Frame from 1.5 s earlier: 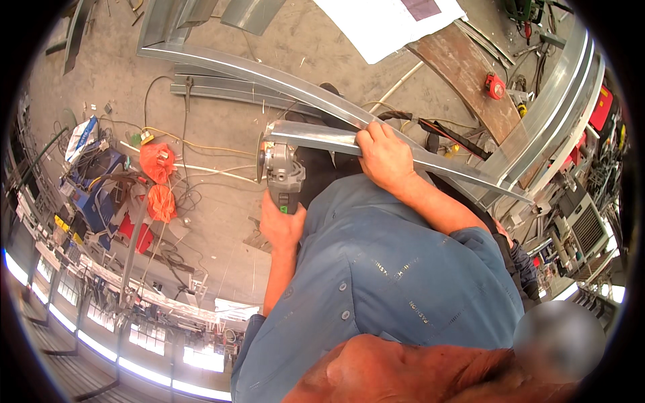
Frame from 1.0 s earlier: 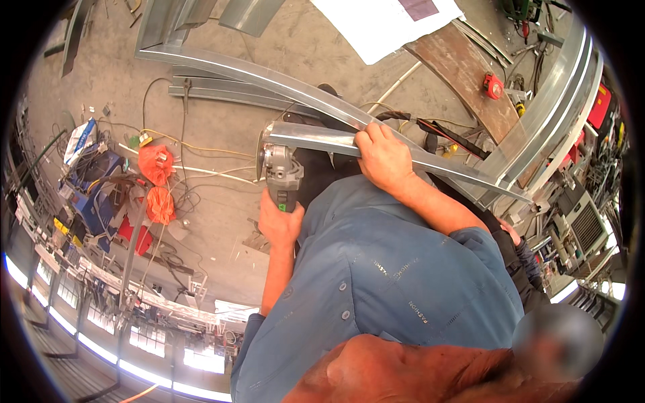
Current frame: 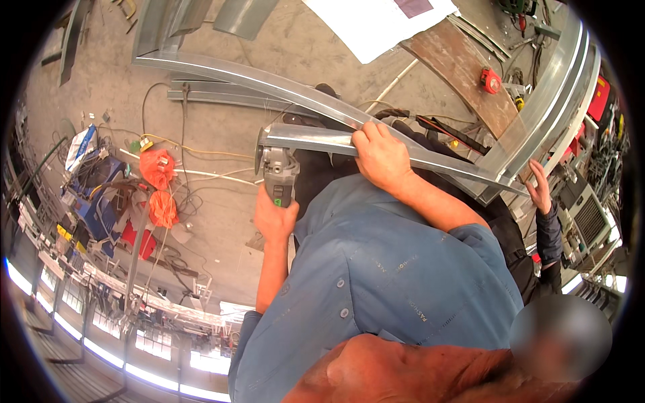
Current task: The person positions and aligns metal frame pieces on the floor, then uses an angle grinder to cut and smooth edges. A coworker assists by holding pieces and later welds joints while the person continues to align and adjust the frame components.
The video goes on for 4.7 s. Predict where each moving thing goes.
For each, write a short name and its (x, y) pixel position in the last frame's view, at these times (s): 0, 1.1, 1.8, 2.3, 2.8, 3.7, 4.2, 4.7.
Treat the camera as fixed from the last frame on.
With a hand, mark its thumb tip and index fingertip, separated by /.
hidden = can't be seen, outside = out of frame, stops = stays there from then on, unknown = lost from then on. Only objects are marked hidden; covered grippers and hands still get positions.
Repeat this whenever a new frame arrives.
angle grinder: (278, 175) (280, 173) (283, 172) (205, 190) (191, 186) (187, 178) (200, 135) (208, 131)
long galvanized metal tube: (385, 150) (387, 150) (387, 149) (394, 138) (428, 122) stops
left hand: (290, 201)/(263, 182) (291, 195)/(264, 179) (297, 194)/(267, 178) (236, 210)/(207, 202) (209, 215)/(186, 193) (202, 193)/(201, 189) (212, 140)/(208, 144) (219, 129)/(214, 139)
right hand: (361, 153)/(359, 141) (361, 153)/(358, 140) (361, 152)/(360, 139) (362, 152)/(363, 127) (187, 224)/(196, 198) (231, 194)/(242, 177) (284, 174)/(297, 152) (278, 171)/(291, 149)

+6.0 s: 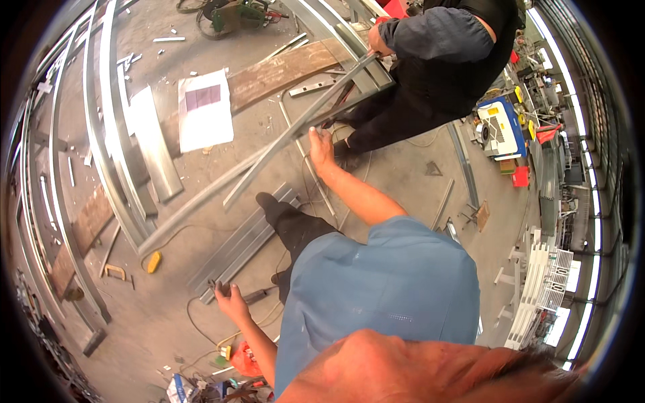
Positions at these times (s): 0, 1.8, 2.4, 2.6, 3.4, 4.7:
long galvanized metal tube: (290, 132) (300, 143) (306, 145) (299, 141) (294, 145) (242, 182)
left hand: (232, 285)/(219, 281) (272, 179)/(269, 160) (281, 165)/(283, 144) (277, 160)/(279, 143) (276, 159)/(279, 142) (218, 203)/(217, 184)
right hand: (308, 131)/(320, 133) (336, 119)/(329, 127) (336, 117)/(331, 127) (331, 115)/(328, 127) (331, 115)/(330, 127) (315, 133)/(323, 129)

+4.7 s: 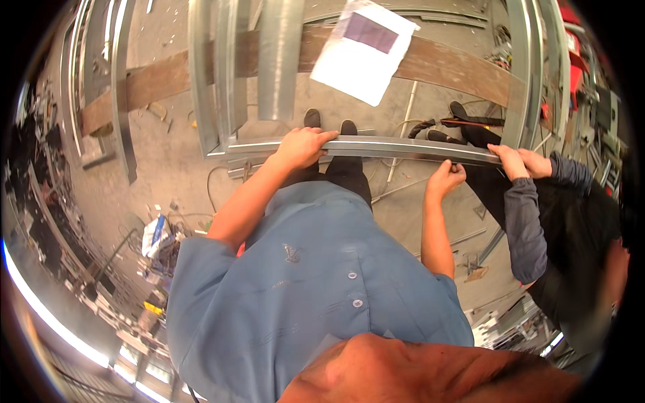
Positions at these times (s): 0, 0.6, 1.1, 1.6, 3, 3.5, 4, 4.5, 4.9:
long galvanized metal tube: (358, 144) (332, 140) (333, 140) (345, 142) (401, 145) (395, 143) (398, 144) (395, 136) (410, 131)
left hand: (324, 154)/(336, 134) (321, 155)/(322, 133) (325, 148)/(322, 136) (327, 143)/(325, 137) (306, 135)/(304, 127) (314, 151)/(320, 126) (311, 145)/(325, 128) (300, 139)/(317, 120) (301, 133)/(320, 112)
right hand: (447, 160)/(455, 162) (336, 148)/(347, 132) (338, 148)/(346, 133) (339, 164)/(346, 132) (365, 157)/(367, 146) (367, 156)/(367, 145) (413, 155)/(414, 145) (415, 152)/(422, 143) (417, 145)/(424, 138)

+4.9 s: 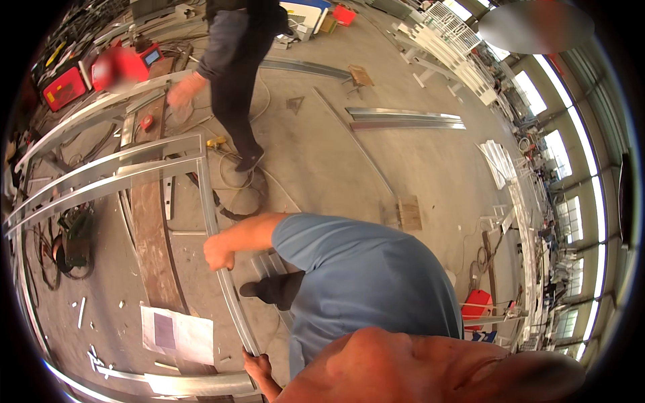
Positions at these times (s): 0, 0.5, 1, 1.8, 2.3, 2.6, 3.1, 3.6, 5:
long galvanized metal tube: (223, 274) (227, 286) (219, 275) (222, 277) (222, 278) (221, 279) (226, 279) (234, 281) (238, 300)
right hand: (230, 268)/(222, 262) (232, 267)/(223, 264) (228, 270)/(220, 265) (227, 269)/(220, 266) (228, 271)/(221, 266) (227, 270)/(220, 266) (231, 266)/(223, 266) (236, 264)/(228, 261) (227, 292)/(226, 300)

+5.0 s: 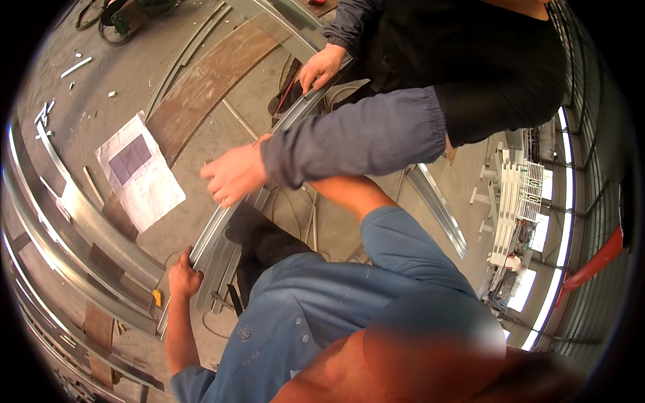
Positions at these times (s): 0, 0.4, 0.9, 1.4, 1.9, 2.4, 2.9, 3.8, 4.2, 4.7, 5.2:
long galvanized metal tube: (228, 207) (234, 198) (222, 212) (228, 206) (228, 207) (234, 196) (235, 194) (234, 193) stops
left hand: (196, 274)/(188, 246) (199, 277)/(187, 248) (199, 228)/(202, 215) (215, 237)/(205, 222) (209, 240)/(200, 228) (222, 250)/(190, 227) (219, 249)/(186, 226) stops
right hand: (235, 193)/(226, 199) (208, 242)/(190, 245) (217, 231)/(205, 239) (267, 168)/(253, 156) (267, 169)/(256, 157) (264, 175)/(257, 160) (263, 176)/(256, 162) stops

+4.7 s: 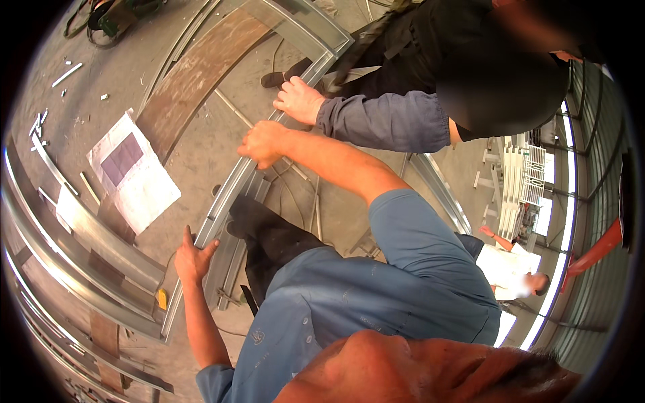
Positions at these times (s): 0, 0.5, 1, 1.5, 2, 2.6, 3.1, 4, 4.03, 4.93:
long galvanized metal tube: (234, 181) (233, 181) (233, 181) (232, 182) (227, 191) (223, 180) (225, 170) (223, 175) (221, 173) (229, 178)
left hand: (218, 243)/(185, 228) (218, 243)/(185, 227) (218, 243)/(184, 227) (219, 242)/(185, 225) (150, 215)/(119, 200) (119, 198)/(114, 146) (130, 225)/(125, 180) (114, 220)/(107, 198) (107, 225)/(100, 207) (145, 159)/(137, 142)
right hand: (259, 165)/(253, 154) (258, 166)/(253, 153) (258, 165)/(253, 153) (259, 165)/(252, 152) (260, 163)/(253, 147) (255, 158)/(250, 148) (245, 161)/(244, 149) (244, 163)/(240, 150) (243, 161)/(238, 150) (257, 161)/(244, 148)

